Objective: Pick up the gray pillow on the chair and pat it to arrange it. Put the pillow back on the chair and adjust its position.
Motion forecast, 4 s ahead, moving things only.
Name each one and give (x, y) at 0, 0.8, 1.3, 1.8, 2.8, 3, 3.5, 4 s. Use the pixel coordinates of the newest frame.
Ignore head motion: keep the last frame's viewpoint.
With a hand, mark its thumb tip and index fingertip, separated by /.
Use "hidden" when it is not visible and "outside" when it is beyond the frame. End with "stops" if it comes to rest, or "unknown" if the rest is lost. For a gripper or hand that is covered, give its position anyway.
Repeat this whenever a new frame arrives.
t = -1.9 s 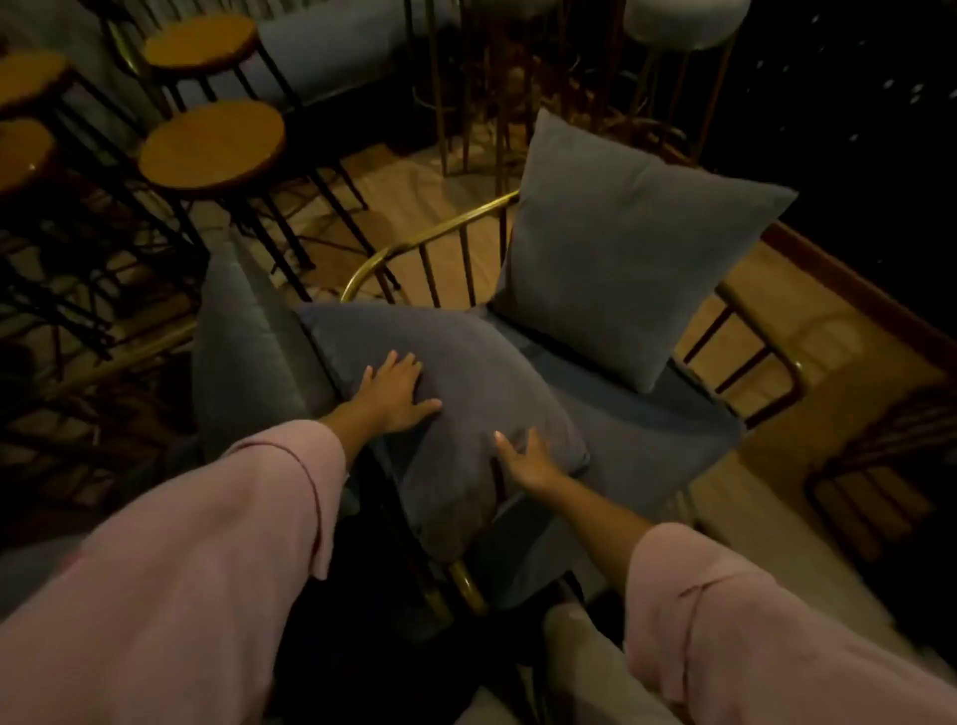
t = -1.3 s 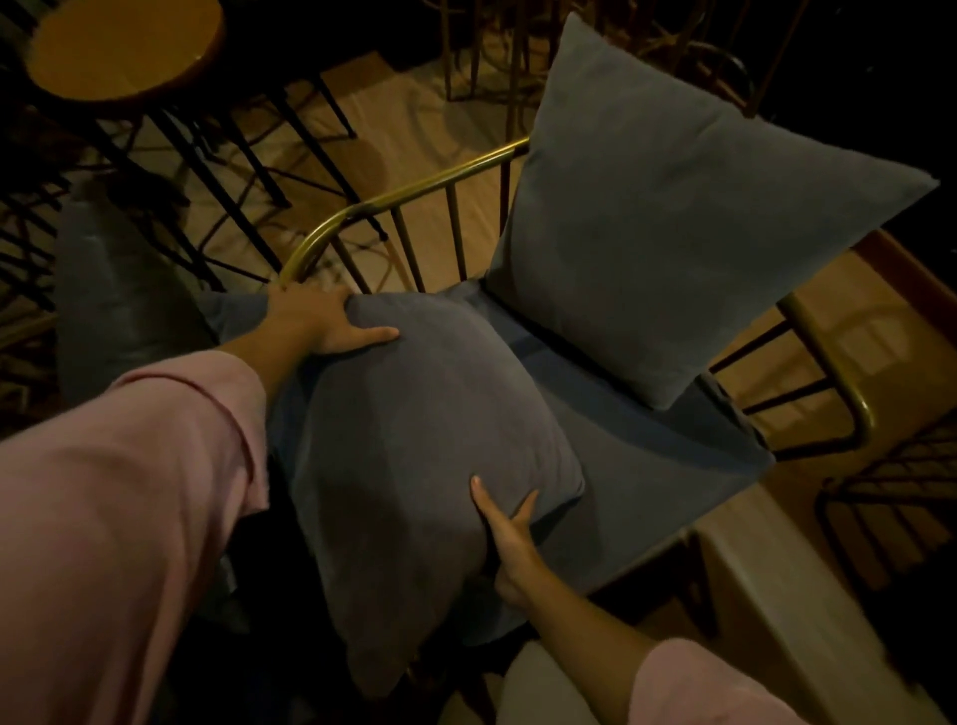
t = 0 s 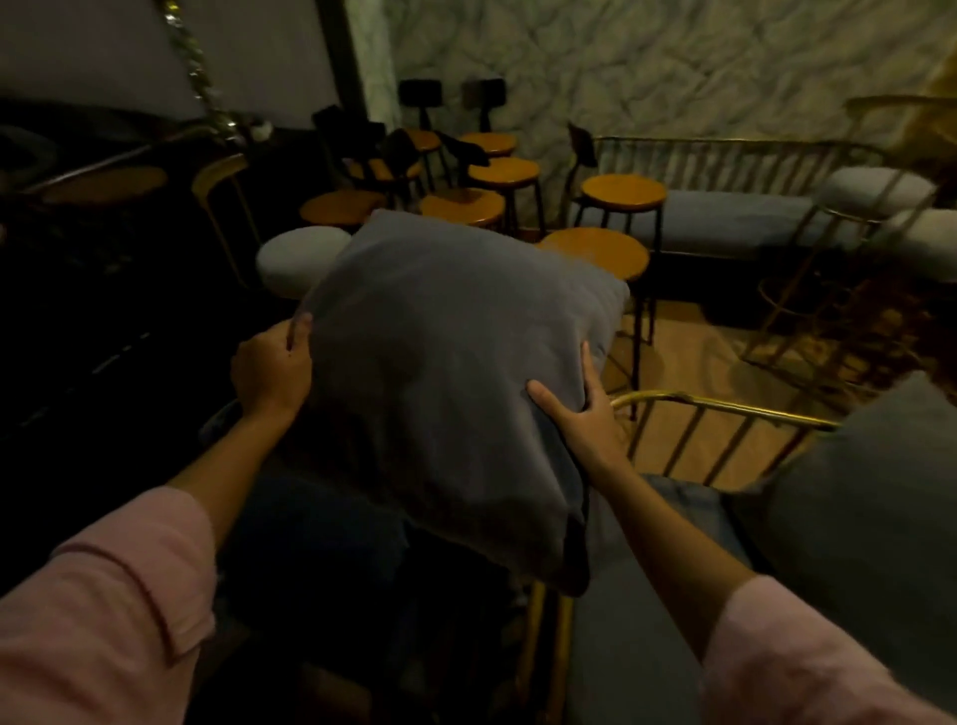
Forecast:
blue-gray square pillow: (449, 381) (366, 450) (413, 403) stops
gray square pillow: (867, 523) (867, 523) (867, 523) (867, 523) outside (928, 577) (802, 666) (797, 672)
left hand: (320, 312)/(315, 335) (377, 489)/(338, 451) (659, 444)/(650, 452) (873, 526)/(867, 529) (814, 549)/(835, 573) (777, 544)/(799, 564) (714, 594)/(683, 621) (702, 619)/(676, 631)
right hand: (547, 385)/(600, 341) (438, 464)/(467, 427) (805, 514)/(849, 492) outside outside outside outside outside

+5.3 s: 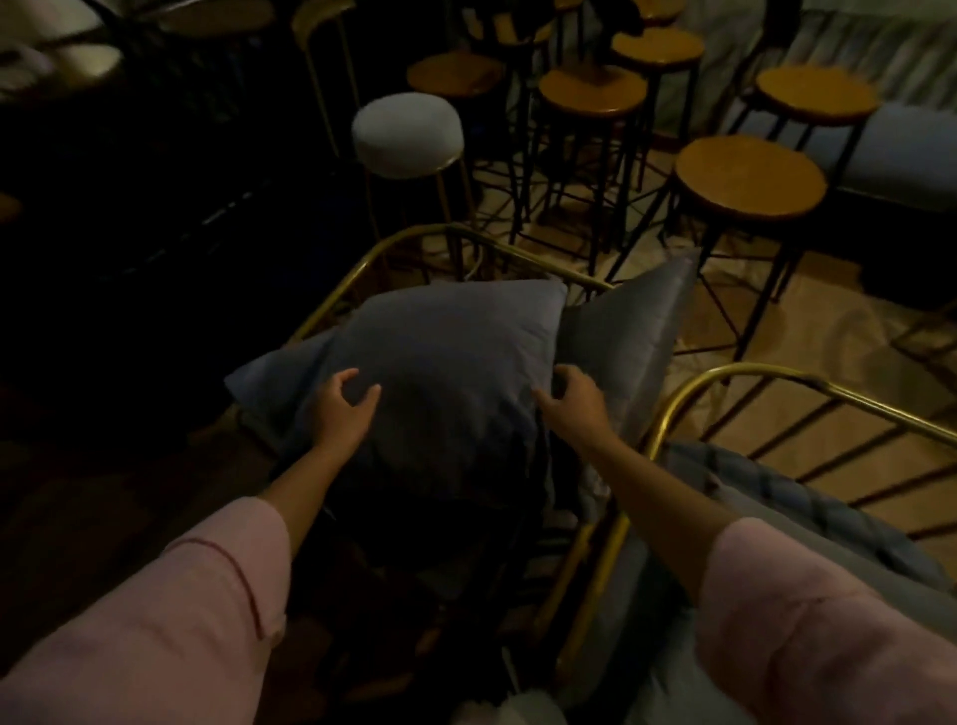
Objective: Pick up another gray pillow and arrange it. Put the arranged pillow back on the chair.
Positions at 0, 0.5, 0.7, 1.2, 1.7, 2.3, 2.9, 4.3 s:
blue-gray square pillow: (449, 389) (423, 387) (419, 385) (454, 294) (781, 334) outside outside outside
gray velvet pillow: (628, 344) (628, 344) (628, 344) (628, 344) (628, 344) (628, 344) (628, 344) (593, 376)
left hand: (381, 388)/(361, 375) (332, 381)/(313, 402) (307, 336)/(309, 371) (279, 247)/(327, 277) (621, 175)/(626, 205) outside (887, 415)/(793, 380) (471, 414)/(459, 407)
right hand: (533, 389)/(555, 376) (491, 355)/(546, 375) (498, 355)/(538, 368) (613, 272)/(629, 284) outside outside outside (584, 376)/(653, 397)

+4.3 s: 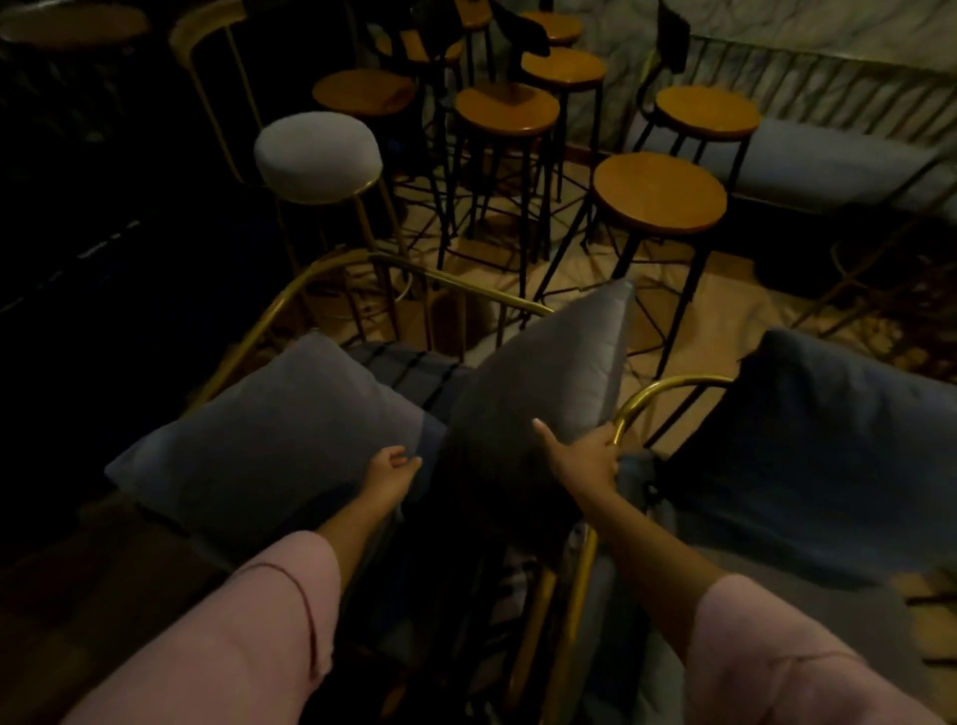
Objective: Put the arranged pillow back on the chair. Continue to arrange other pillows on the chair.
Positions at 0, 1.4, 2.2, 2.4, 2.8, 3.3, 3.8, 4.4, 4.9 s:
gray velvet pillow: (538, 404) (648, 557) (788, 699) (784, 693) (799, 659) stops
blue-gray square pillow: (277, 448) (277, 448) (277, 448) (277, 448) (277, 448) (277, 448) (298, 458) (340, 460) (370, 476)
left hand: (416, 467)/(402, 459) (557, 441)/(534, 460) (829, 705)/(721, 587) (827, 702)/(721, 586) (563, 583)/(515, 535) (288, 489)/(262, 461) (265, 438)/(229, 391) (256, 425)/(257, 427) (306, 471)/(281, 451)
right hand: (533, 418)/(603, 428) (806, 684)/(832, 648) outside outside (744, 604)/(772, 568) (441, 519)/(453, 522) (349, 500)/(403, 517) (374, 503)/(424, 500) (410, 507)/(471, 504)

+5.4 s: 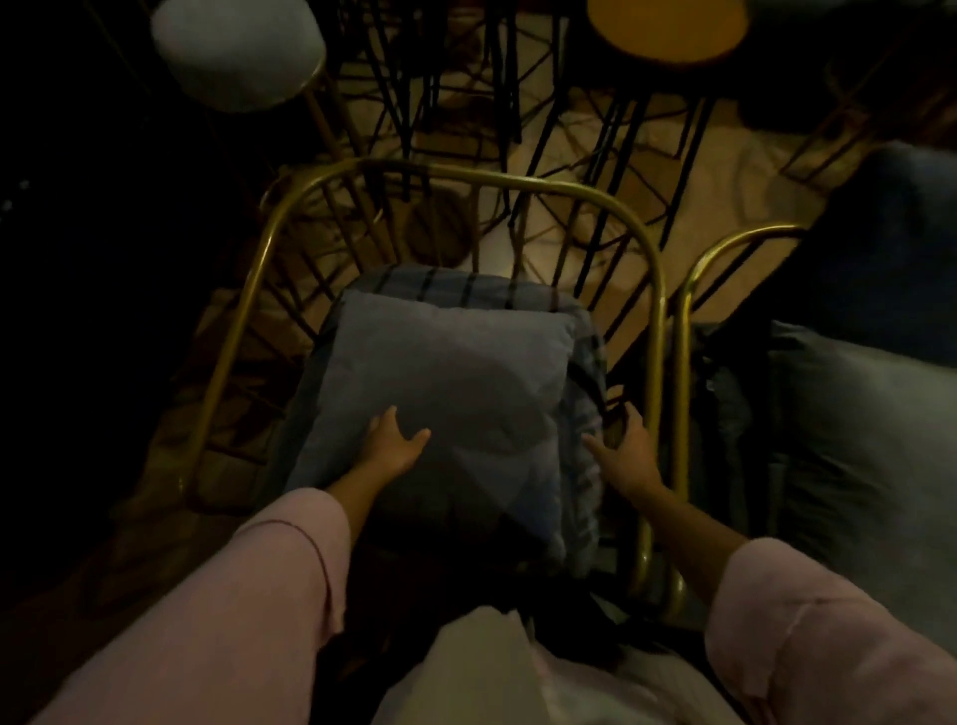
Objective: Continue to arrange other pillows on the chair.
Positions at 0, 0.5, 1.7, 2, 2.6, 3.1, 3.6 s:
gray velvet pillow: (875, 463) (875, 463) (801, 362) (664, 305) (472, 169) (469, 204) (466, 221)
left hand: (424, 435)/(386, 412) (787, 429)/(751, 399) (789, 259)/(693, 278) (589, 199)/(553, 225) (331, 64)/(327, 116) (360, 125)/(334, 159) (380, 178)/(351, 194)
right hand: (566, 429)/(613, 406) outside outside outside/(914, 271) (588, 149)/(616, 137) (554, 168)/(592, 173) (556, 199)/(575, 209)

